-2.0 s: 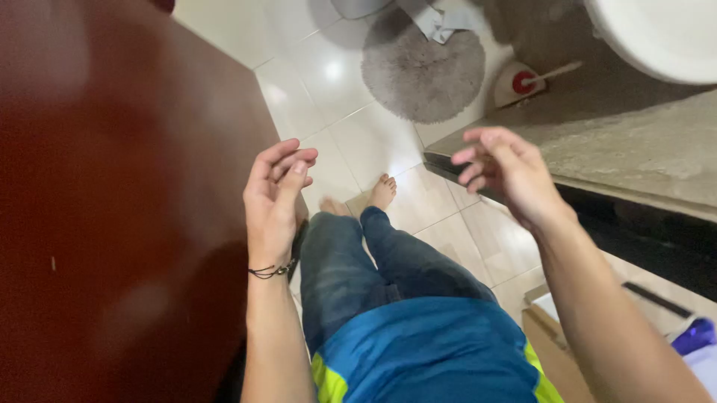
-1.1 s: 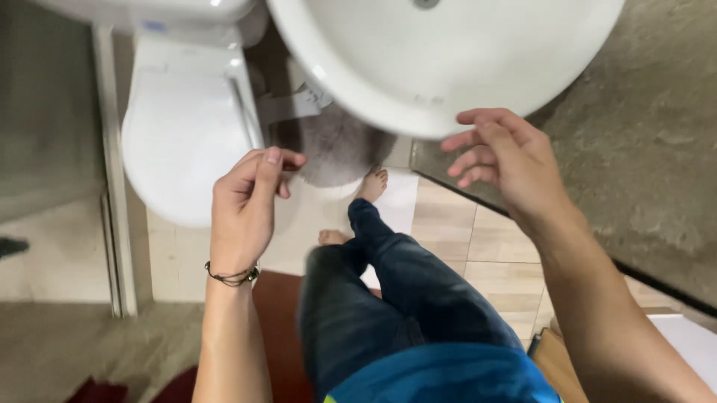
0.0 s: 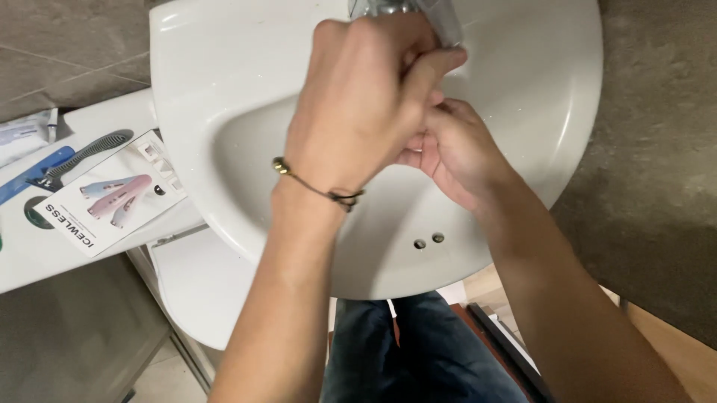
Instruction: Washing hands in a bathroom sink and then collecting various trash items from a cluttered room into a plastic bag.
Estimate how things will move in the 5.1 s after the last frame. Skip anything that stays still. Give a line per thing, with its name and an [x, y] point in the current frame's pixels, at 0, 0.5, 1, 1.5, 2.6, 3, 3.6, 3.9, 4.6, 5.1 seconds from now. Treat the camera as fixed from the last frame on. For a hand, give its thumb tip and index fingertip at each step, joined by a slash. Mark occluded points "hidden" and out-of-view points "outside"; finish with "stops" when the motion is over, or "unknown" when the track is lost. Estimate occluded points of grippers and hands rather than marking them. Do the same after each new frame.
chrome faucet lever: [444, 20] outside outside outside outside hidden hidden hidden hidden hidden
left hand: [454, 51]/[436, 60] [352, 115]/[346, 113] [380, 79]/[419, 85] [382, 134]/[371, 113] [397, 232]/[381, 177] [387, 311]/[389, 296] outside outside outside outside
right hand: [410, 99]/[387, 104] [415, 114]/[403, 119] [387, 106]/[362, 112] [402, 107]/[381, 120] [465, 190]/[430, 166] [434, 220]/[410, 207] outside outside outside outside

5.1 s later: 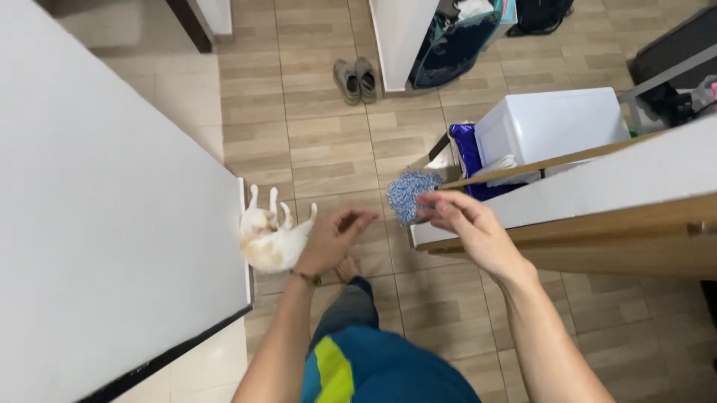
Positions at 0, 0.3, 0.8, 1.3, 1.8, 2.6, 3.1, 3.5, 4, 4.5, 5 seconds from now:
left hand: [368, 218]/[374, 217] [329, 97]/[336, 95] outside outside outside outside outside outside outside outside outside
right hand: [440, 202]/[422, 194] [406, 78]/[388, 84] outside outside outside outside outside outside outside outside outside

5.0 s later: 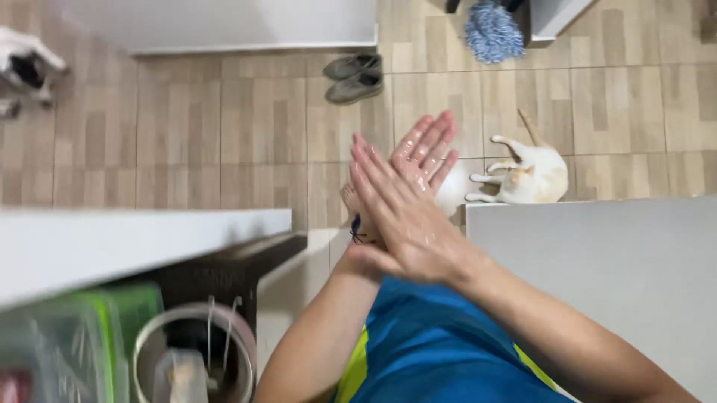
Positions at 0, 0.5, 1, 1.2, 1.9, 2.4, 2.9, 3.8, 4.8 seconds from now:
left hand: [349, 136]/[426, 112] outside outside outside outside outside outside outside outside
right hand: [350, 251]/[360, 162] outside outside outside outside outside outside outside outside

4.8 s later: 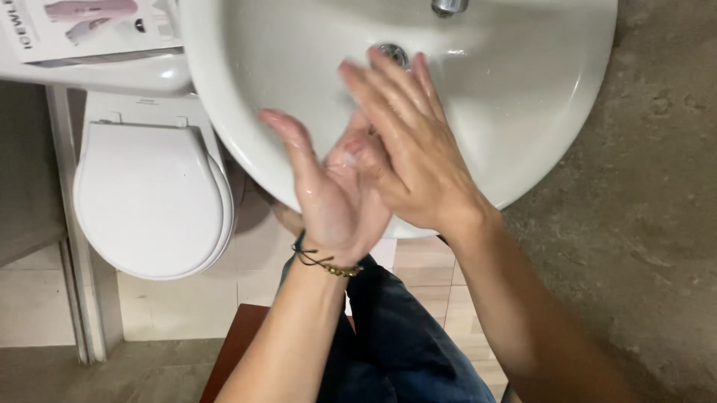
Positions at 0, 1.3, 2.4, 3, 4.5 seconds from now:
left hand: [270, 126]/[393, 89] [269, 105]/[373, 61] [270, 70]/[379, 53] [416, 101]/[422, 52] [438, 12]/outside
right hand: [348, 150]/[347, 74] [311, 110]/[326, 29] [322, 156]/[328, 81] [430, 93]/[402, 53] [416, 87]/[402, 75]

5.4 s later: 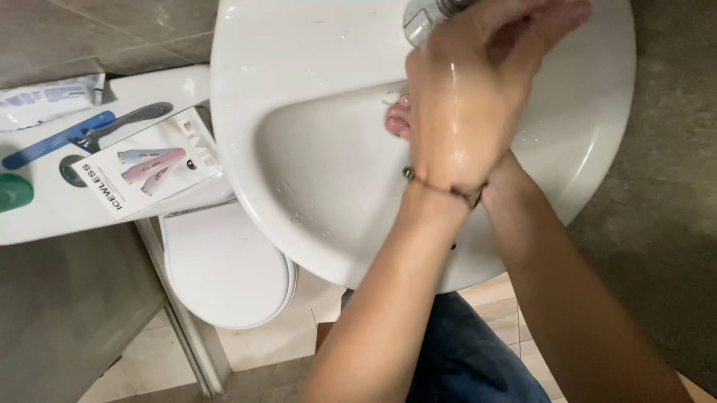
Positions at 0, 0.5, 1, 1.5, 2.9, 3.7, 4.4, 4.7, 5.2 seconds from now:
left hand: [543, 27]/[545, 11] [413, 127]/[412, 114] [426, 122]/[431, 131] [423, 112]/[417, 102] [434, 128]/[423, 112] [419, 114]/[432, 115] [410, 112]/[407, 100] [411, 109]/[425, 94] [405, 127]/[399, 140]
right hand: [425, 98]/[409, 98] [411, 92]/[400, 95] [433, 136]/[419, 122] [428, 109]/[408, 99] [434, 118]/[414, 102] [437, 116]/[409, 111] [432, 119]/[410, 105] [434, 164]/[424, 143] [441, 104]/[424, 112]

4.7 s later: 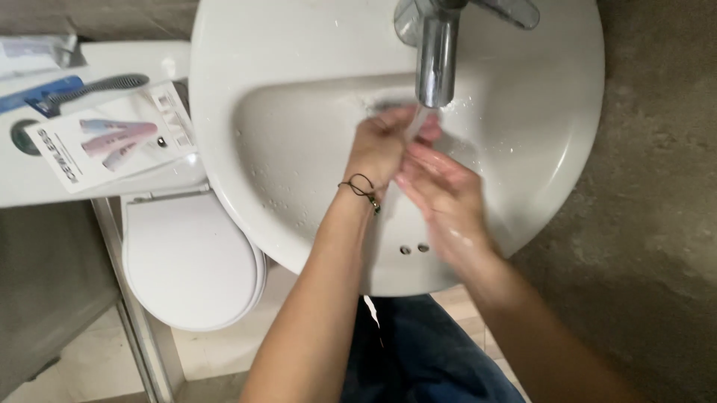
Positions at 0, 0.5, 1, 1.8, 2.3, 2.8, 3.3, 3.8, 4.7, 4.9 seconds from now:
left hand: [395, 112]/[409, 99] [388, 126]/[381, 141] [528, 56]/[484, 51] [492, 236]/[489, 207] [348, 366]/[341, 326] [307, 360]/[333, 342] [357, 374]/[352, 337] [438, 317]/[414, 240] outside outside
right hand: [413, 167]/[405, 146] [424, 111]/[407, 118] [424, 169]/[424, 179] [454, 217]/[381, 248] [325, 356]/[324, 343] outside [346, 371]/outside [474, 208]/[458, 189] outside outside

